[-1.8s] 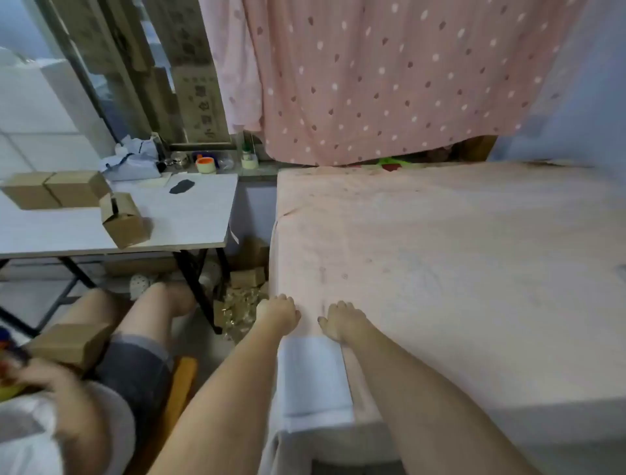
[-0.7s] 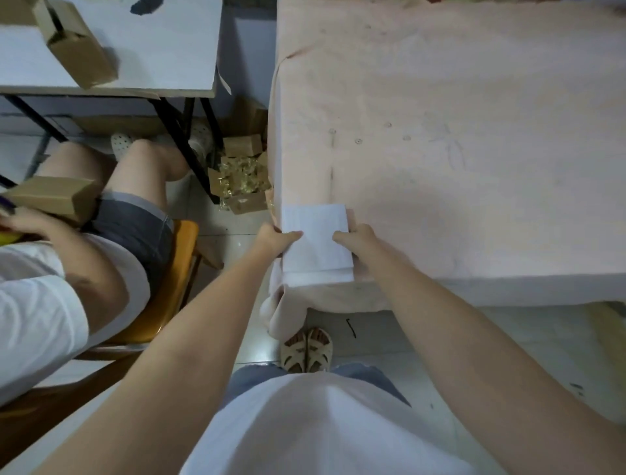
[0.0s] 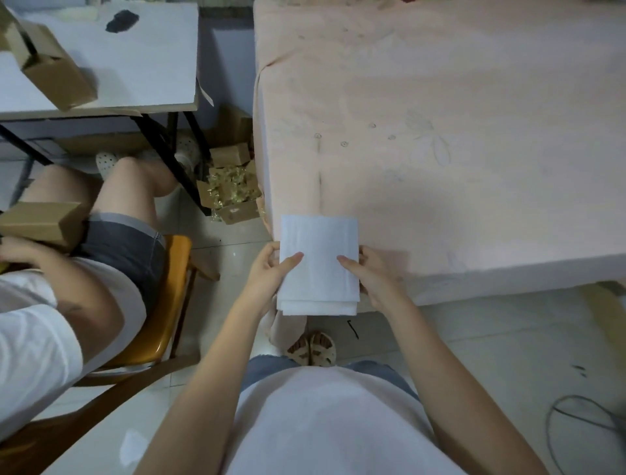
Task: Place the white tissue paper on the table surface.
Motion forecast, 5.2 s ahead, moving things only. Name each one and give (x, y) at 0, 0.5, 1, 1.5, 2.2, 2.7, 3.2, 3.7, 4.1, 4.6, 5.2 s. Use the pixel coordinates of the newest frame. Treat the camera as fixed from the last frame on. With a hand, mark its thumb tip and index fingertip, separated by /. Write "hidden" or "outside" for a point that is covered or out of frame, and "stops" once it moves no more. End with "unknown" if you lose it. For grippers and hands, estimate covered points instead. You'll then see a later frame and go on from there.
white tissue paper: (319, 264) (384, 270) (506, 307) (603, 357) outside outside outside outside outside outside outside
left hand: (302, 253)/(293, 248) (370, 250)/(363, 240) (496, 288)/(484, 269) (598, 336)/(584, 315) outside outside outside outside outside outside/(621, 154) (618, 168)/(592, 158)
right hand: (336, 256)/(340, 249) (408, 269)/(407, 266) (525, 317)/(525, 310) (621, 371)/(618, 370) outside outside outside outside outside outside outside

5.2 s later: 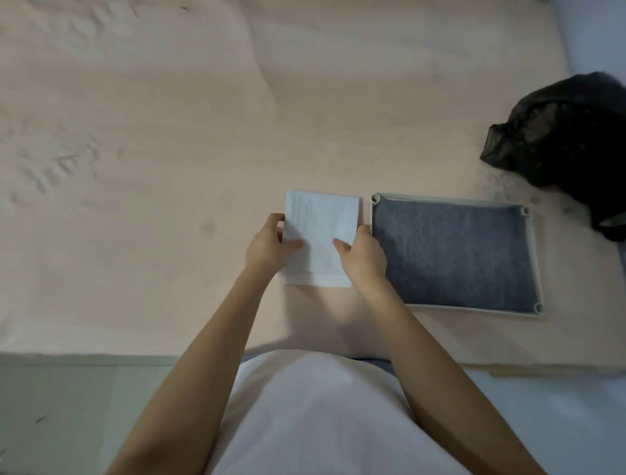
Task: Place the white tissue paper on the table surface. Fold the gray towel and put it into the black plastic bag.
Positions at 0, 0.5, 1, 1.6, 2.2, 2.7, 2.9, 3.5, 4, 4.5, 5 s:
left hand: (300, 238)/(286, 217) (298, 244)/(269, 228) (312, 226)/(304, 207) (311, 223)/(303, 204) (301, 263)/(295, 236) (317, 268)/(314, 238) (347, 278)/(342, 245) (414, 278)/(399, 248) (398, 274)/(384, 249) (484, 246)/(474, 231) (523, 229)/(496, 223)
right hand: (338, 237)/(358, 237) (338, 237)/(364, 221) (323, 227)/(337, 205) (323, 225)/(337, 199) (320, 262)/(332, 242) (363, 273)/(382, 248) (416, 276)/(441, 254) (503, 279)/(523, 255) (512, 278)/(524, 254) (517, 296)/(523, 286) (507, 305)/(518, 304)

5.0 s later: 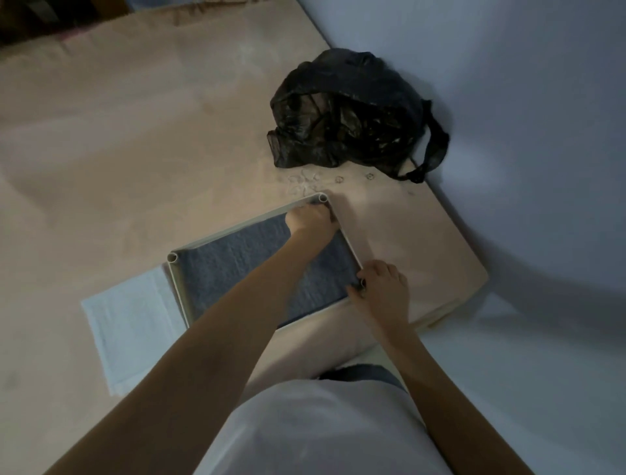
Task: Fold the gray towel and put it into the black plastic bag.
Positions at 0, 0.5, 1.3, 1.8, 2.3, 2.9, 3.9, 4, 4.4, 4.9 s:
gray towel: (274, 266) (278, 268) (250, 281) (252, 283) (256, 282) stops
left hand: (334, 216)/(315, 220) (333, 209)/(313, 216) (254, 253)/(252, 254) (242, 262)/(221, 257) (265, 264)/(248, 241) (257, 266)/(236, 242) (269, 302)/(254, 268) (268, 304)/(253, 269) (274, 300)/(258, 268) (233, 277)/(225, 257)
right hand: (352, 294)/(359, 288) (343, 289)/(348, 281) (278, 328)/(271, 299) (270, 301)/(263, 290) (269, 257)/(265, 231) (274, 260)/(276, 227) (288, 292)/(289, 257) (289, 293)/(288, 257) (295, 291)/(294, 254) (280, 287)/(271, 253)

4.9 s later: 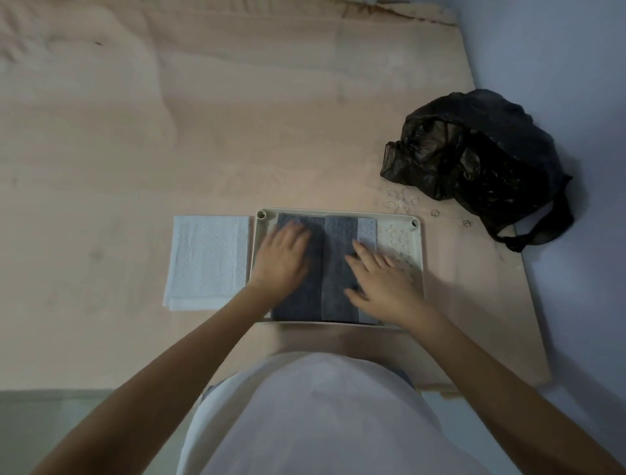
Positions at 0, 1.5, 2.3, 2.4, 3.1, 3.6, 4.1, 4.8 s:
gray towel: (326, 268) (341, 259) (354, 274) (355, 273) (343, 269) (336, 268) stops
left hand: (305, 256)/(303, 235) (324, 217)/(314, 213) (374, 224)/(361, 219) (372, 230)/(363, 225) (341, 270)/(337, 242) (333, 270)/(330, 240) (331, 257)/(325, 229) (330, 266)/(322, 233)
right hand: (343, 286)/(346, 251) (307, 282)/(328, 298) (378, 292)/(382, 306) (376, 293)/(382, 309) (354, 289)/(365, 268) (341, 258)/(345, 231) (337, 258)/(344, 229) (348, 260)/(356, 231)

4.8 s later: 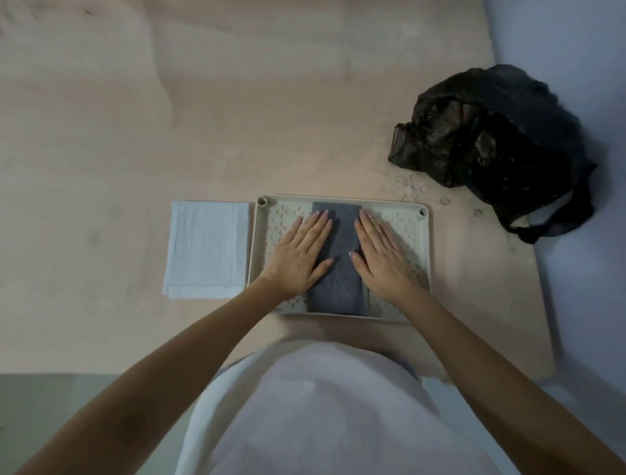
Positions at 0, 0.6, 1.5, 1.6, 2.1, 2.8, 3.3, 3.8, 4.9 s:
gray towel: (338, 259) (338, 259) (338, 259) (339, 258) (341, 257) (340, 241) (341, 243) (341, 246) (340, 265)
left hand: (332, 256)/(324, 221) (329, 291)/(321, 250) (311, 243)/(306, 225) (315, 244)/(302, 226) (324, 253)/(312, 240) (303, 209)/(314, 225) (301, 204)/(315, 226) (315, 200)/(318, 229) (325, 266)/(319, 244)
right hand: (351, 249)/(361, 219) (340, 293)/(347, 254) (368, 242)/(375, 233) (358, 241)/(372, 236) (350, 252)/(360, 252) (387, 215)/(365, 231) (376, 209)/(361, 230) (365, 232)/(356, 234) (355, 269)/(357, 239)

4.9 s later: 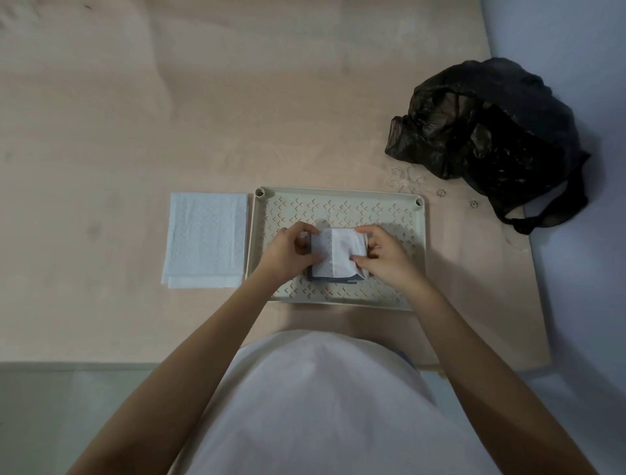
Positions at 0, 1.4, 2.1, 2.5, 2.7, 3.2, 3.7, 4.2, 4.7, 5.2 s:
gray towel: (337, 255) (335, 255) (336, 250) (335, 233) (333, 234) (335, 234) (335, 234) (335, 234) (332, 235) (336, 242)
left hand: (322, 256)/(317, 234) (335, 254)/(330, 220) (328, 248)/(324, 223) (332, 235)/(327, 205) (331, 239)/(327, 214) (329, 239)/(325, 213) (330, 240)/(327, 212) (331, 242)/(326, 217) (312, 233)/(296, 222) (322, 241)/(308, 233)
right hand: (352, 259)/(354, 230) (335, 259)/(342, 230) (332, 268)/(340, 238) (333, 251)/(339, 223) (335, 248)/(339, 222) (349, 224)/(353, 196) (337, 233)/(343, 209) (340, 229)/(340, 203) (346, 233)/(360, 232) (347, 242)/(353, 237)

